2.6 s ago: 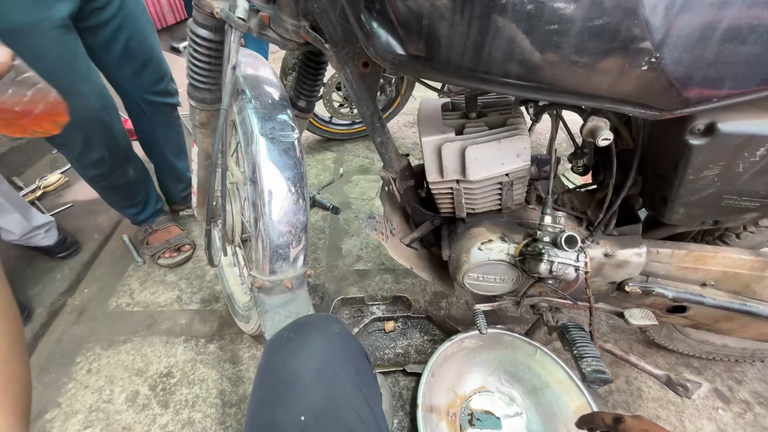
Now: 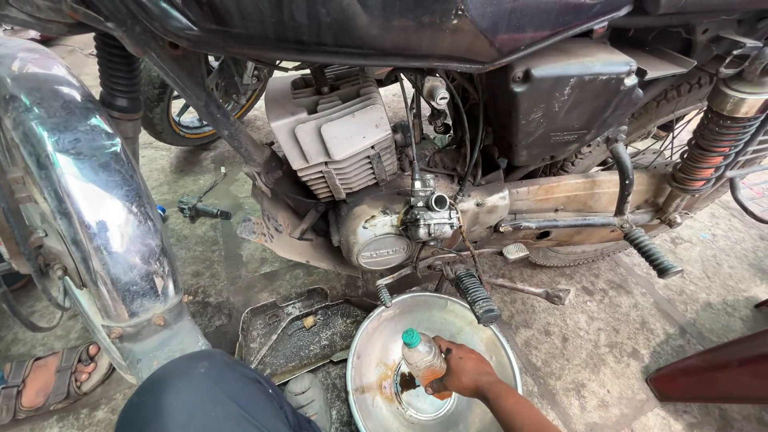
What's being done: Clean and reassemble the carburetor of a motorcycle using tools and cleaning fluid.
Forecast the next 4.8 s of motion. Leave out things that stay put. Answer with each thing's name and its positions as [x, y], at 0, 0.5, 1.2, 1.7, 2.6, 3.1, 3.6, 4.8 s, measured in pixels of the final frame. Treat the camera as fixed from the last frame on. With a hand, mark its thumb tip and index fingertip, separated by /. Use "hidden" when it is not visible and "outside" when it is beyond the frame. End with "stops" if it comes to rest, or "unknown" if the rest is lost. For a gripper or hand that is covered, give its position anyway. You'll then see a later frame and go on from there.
clear plastic bottle with green cap and orange fluid: [426, 362] [440, 360] [444, 375] [442, 388] [444, 378] stops
blue and pink toothbrush: hidden [322, 240] [388, 268] [403, 271] [503, 260] [484, 268] [529, 263] [486, 209]
metal carburetor with hoses: [430, 216] [430, 216] [430, 216] [430, 216] [430, 216] [451, 222] [455, 225] [422, 233]
right hand: [430, 394]/[431, 351] [430, 380]/[450, 348] [439, 393]/[450, 361] [448, 416]/[462, 376] [510, 290]/[504, 249] [512, 289]/[496, 260] [542, 289]/[531, 251] [504, 223]/[482, 198]

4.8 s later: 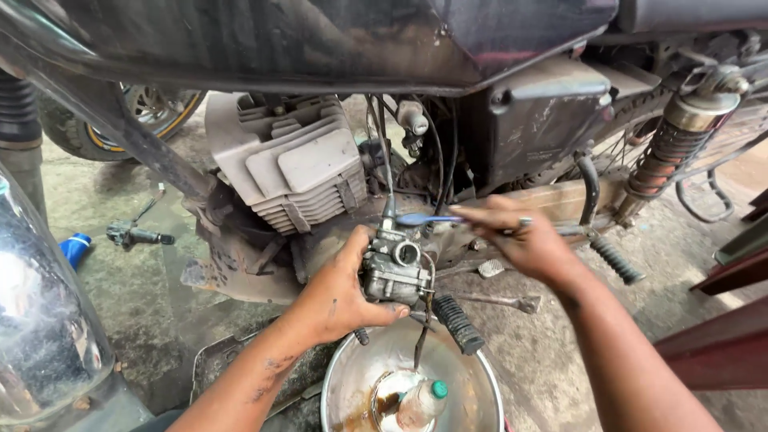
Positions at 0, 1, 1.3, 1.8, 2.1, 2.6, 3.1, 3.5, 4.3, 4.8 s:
clear plastic bottle with green cap and orange fluid: [421, 406] [421, 406] [421, 406] [421, 406] [421, 406] [421, 406] [421, 406] [410, 389] [574, 283] [652, 240]
blue and pink toothbrush: [456, 220] [490, 293] [487, 278] [504, 281] [488, 288] [497, 313] [511, 375] [481, 380] [415, 391] [415, 391]
metal carburetor with hoses: [396, 266] [418, 253] [417, 240] [416, 244] [420, 246] [421, 237] [416, 240] [398, 253] [405, 246] [422, 238]
left hand: [406, 314]/[385, 242] [416, 288]/[379, 233] [425, 273]/[374, 220] [426, 273]/[383, 228] [425, 274]/[384, 231] [422, 274]/[384, 221] [420, 230]/[387, 209] [412, 235]/[398, 219] [417, 241]/[410, 219] [439, 259]/[403, 215]
right hand: [475, 234]/[451, 209] [483, 286]/[466, 261] [485, 277]/[473, 247] [496, 277]/[484, 244] [487, 285]/[475, 253] [495, 304]/[492, 289] [508, 374]/[502, 365] [423, 373]/[423, 343] [598, 292]/[593, 280] [561, 248]/[597, 203]

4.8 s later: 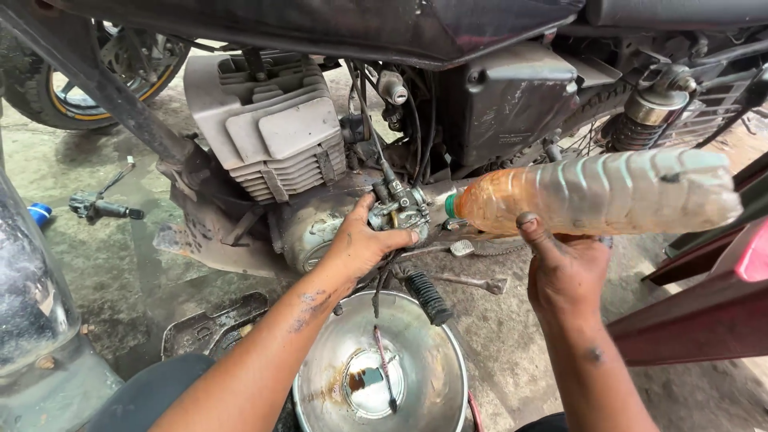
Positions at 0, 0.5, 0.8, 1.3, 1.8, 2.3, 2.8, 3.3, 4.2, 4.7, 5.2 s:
clear plastic bottle with green cap and orange fluid: [594, 194] [598, 147] [585, 144] [635, 150] [653, 131] [698, 157] [725, 141] [703, 161] [721, 173] [688, 209] [664, 235]
metal carburetor with hoses: [401, 211] [406, 211] [406, 214] [402, 219] [391, 224] [389, 225] [382, 232] [382, 225] [391, 218] [400, 220] [397, 218]
left hand: [415, 236]/[382, 196] [420, 236]/[389, 195] [410, 244]/[402, 195] [403, 218]/[401, 198] [383, 220]/[385, 194] [375, 224]/[387, 204] [376, 194]/[389, 199] [349, 171]/[389, 184] [414, 239]/[393, 210] [414, 255]/[384, 206] [420, 260]/[366, 203]
right hand: [525, 224]/[557, 186] [552, 191]/[595, 136] [560, 189]/[611, 132] [590, 197]/[660, 134] [587, 185]/[643, 138] [618, 201]/[682, 154] [616, 201]/[687, 137] [678, 204]/[692, 184] [674, 254]/[729, 193] unknown

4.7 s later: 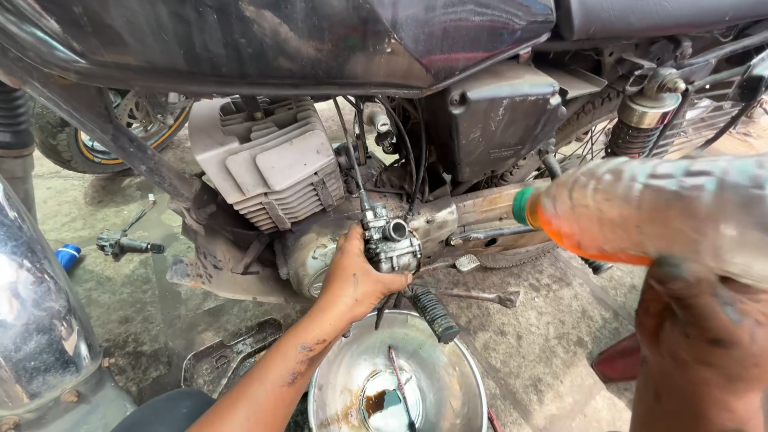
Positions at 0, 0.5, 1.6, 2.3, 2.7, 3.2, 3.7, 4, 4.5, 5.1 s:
clear plastic bottle with green cap and orange fluid: [642, 219] [628, 252] [636, 231] [689, 222] [669, 196] [503, 341] [372, 416] [373, 408] stops
blue and pink toothbrush: [402, 388] [402, 388] [402, 388] [402, 388] [402, 388] [402, 388] [402, 388] [389, 354] [434, 383] [412, 216]
metal carburetor with hoses: [391, 242] [388, 241] [384, 243] [370, 238] [376, 238] [369, 246] [369, 248] [362, 256] [359, 259] [353, 255]
left hand: [407, 277]/[376, 229] [412, 281]/[357, 228] [386, 270]/[379, 228] [341, 241]/[362, 231] [333, 236]/[370, 225] [356, 233]/[367, 228] [349, 239]/[360, 235] [335, 232]/[355, 232] [335, 234]/[356, 234] [314, 225]/[350, 225]

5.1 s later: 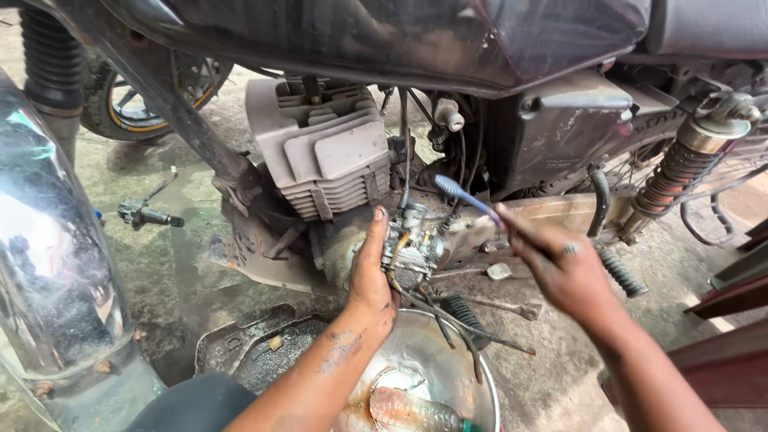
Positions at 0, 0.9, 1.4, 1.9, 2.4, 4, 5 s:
blue and pink toothbrush: [492, 214] [468, 242] [493, 243] [496, 247] [462, 197] [488, 271] [464, 289]
metal carburetor with hoses: [410, 246] [418, 252] [418, 249] [414, 246] [414, 257] [425, 242] [415, 243]
left hand: [377, 212]/[408, 216] [398, 224]/[409, 228] [389, 220]/[410, 227] [372, 217]/[399, 232] [364, 216]/[407, 230] [391, 219]/[414, 213] [375, 213]/[405, 215]
right hand: [506, 249]/[493, 221] [502, 271]/[490, 249] [519, 260]/[511, 235] [527, 249]/[516, 226] [497, 180]/[490, 165] [542, 314]/[525, 279] [495, 319]/[479, 290]

